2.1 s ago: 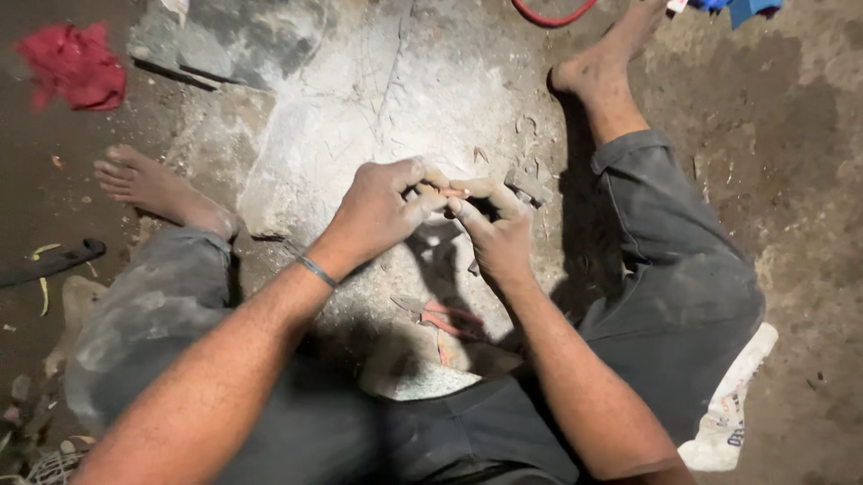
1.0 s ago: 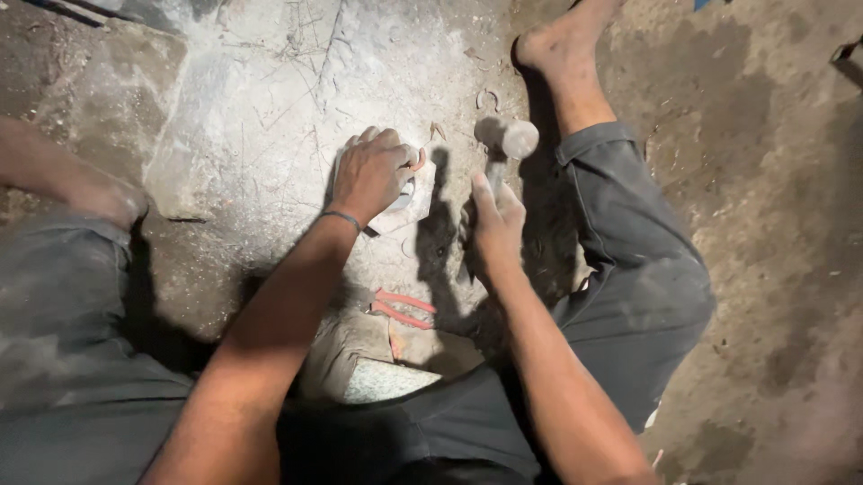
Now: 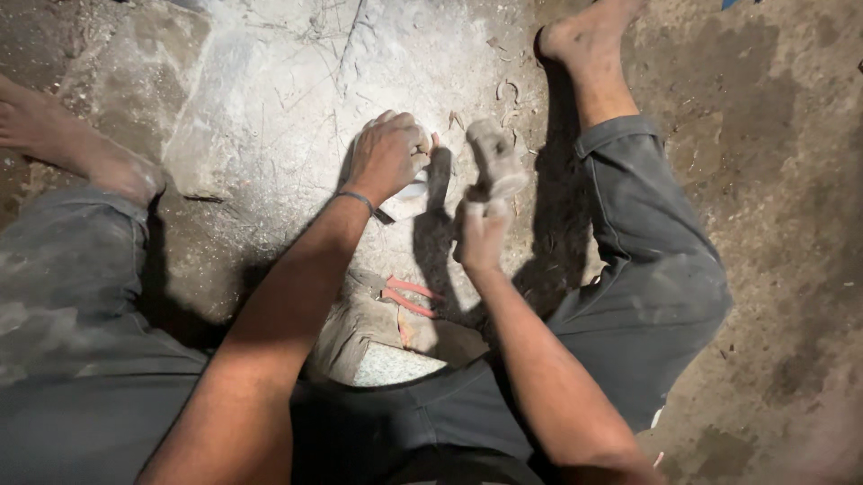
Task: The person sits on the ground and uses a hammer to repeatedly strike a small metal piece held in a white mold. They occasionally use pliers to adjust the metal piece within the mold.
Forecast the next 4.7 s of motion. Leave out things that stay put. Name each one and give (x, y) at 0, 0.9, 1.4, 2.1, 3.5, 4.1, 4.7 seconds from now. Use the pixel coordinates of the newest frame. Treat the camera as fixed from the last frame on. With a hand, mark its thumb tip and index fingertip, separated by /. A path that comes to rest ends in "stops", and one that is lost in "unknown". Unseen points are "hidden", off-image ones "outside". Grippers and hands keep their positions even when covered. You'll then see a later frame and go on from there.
metal hammer: (492, 172) (456, 164) (456, 160) (468, 176) (451, 167) (470, 154) (482, 158)
left hand: (426, 159)/(420, 157) (417, 156)/(419, 154) (425, 162)/(425, 149) (420, 158)/(414, 158) (417, 164)/(414, 157) (411, 152)/(412, 144) (416, 153)/(410, 142)
right hand: (464, 192)/(459, 212) (448, 175)/(438, 204) (445, 175)/(433, 198) (456, 173)/(445, 201) (444, 186)/(454, 198) (457, 178)/(464, 182) (458, 179)/(464, 162)

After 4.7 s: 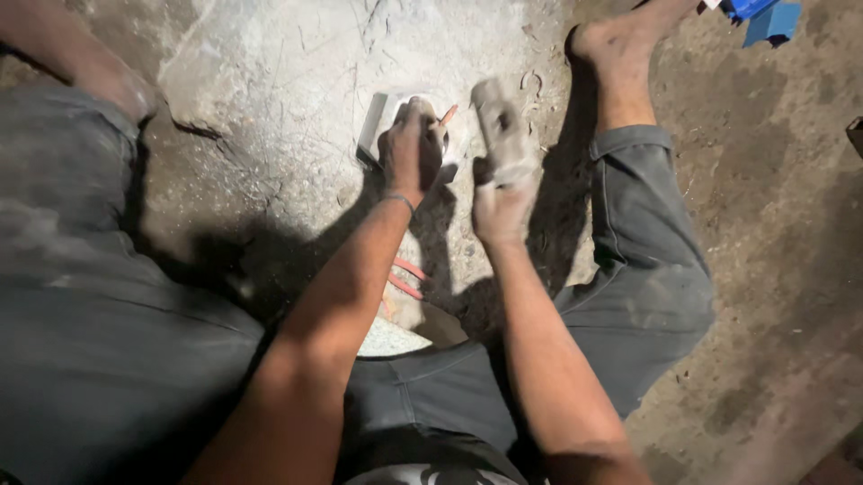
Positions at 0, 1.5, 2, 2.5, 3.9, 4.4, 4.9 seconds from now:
metal hammer: (500, 141) (494, 132) (503, 115) (502, 119) (443, 259) stops
small copper piece: (446, 117) (446, 109) (449, 108) (439, 115) (437, 163) (437, 175) (434, 157)
right hand: (474, 158)/(482, 142) (473, 152)/(476, 165) (481, 146)/(489, 150) (481, 147)/(477, 171) (432, 164)/(446, 162) (435, 167)/(446, 170) (430, 173)/(440, 175)

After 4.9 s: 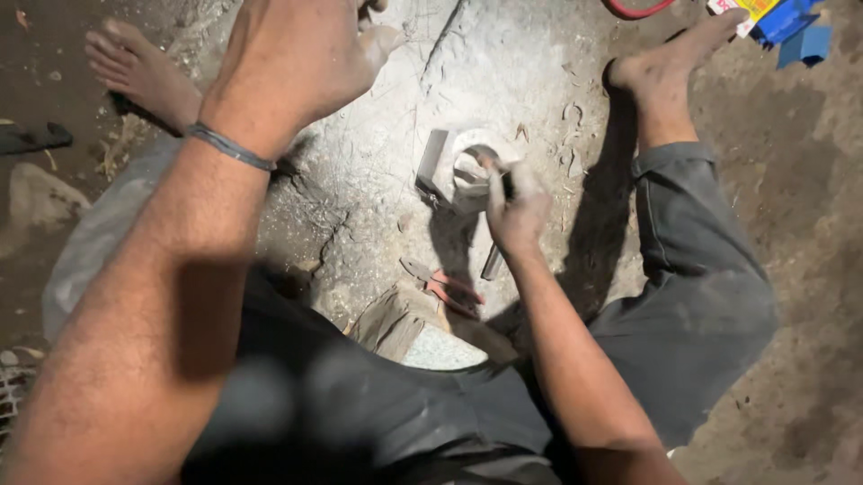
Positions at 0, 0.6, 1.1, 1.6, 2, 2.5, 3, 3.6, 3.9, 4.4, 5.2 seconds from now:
metal hammer: (494, 259) (494, 259) (494, 259) (494, 259) (494, 259) (494, 259) (494, 259) (527, 178) (592, 159) (599, 162) (538, 167)
small copper piece: (484, 160) (505, 142) (505, 150) (490, 120) (490, 123) (490, 131) (493, 121) (512, 141) (508, 147) (516, 142) (508, 143)
right hand: (480, 175)/(490, 177) (509, 156)/(499, 153) (527, 152)/(494, 146) (503, 157)/(479, 144) (493, 159)/(477, 151) (489, 152)/(498, 140) (547, 168)/(549, 176) (508, 193)/(518, 204) (545, 178)/(544, 197) (549, 187)/(554, 195) (508, 191)/(511, 205)

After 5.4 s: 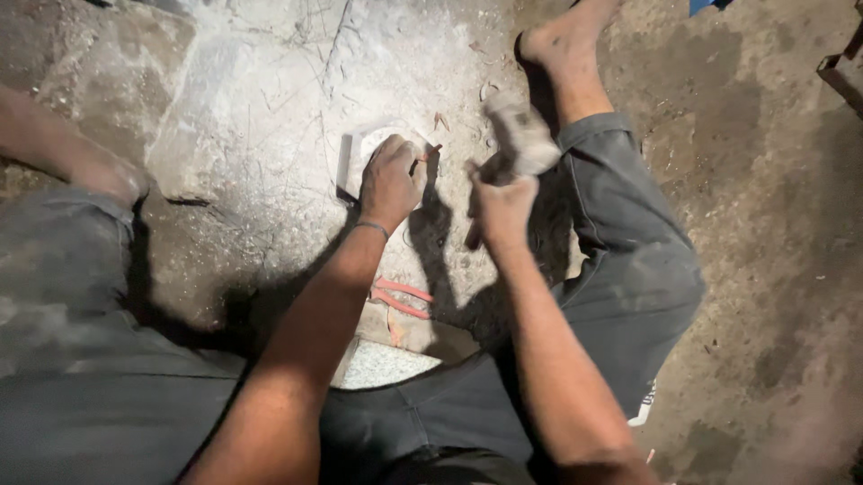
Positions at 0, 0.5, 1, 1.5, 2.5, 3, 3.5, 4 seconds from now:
metal hammer: (512, 155) (484, 167) (488, 163) (505, 156) (517, 153) (506, 166) (453, 171) (530, 139)
right hand: (470, 179)/(480, 189) (454, 185)/(460, 204) (460, 186)/(468, 200) (468, 181)/(476, 186) (458, 179)/(463, 181) (461, 176)/(469, 177) (442, 186)/(453, 190) (453, 169)/(459, 170)

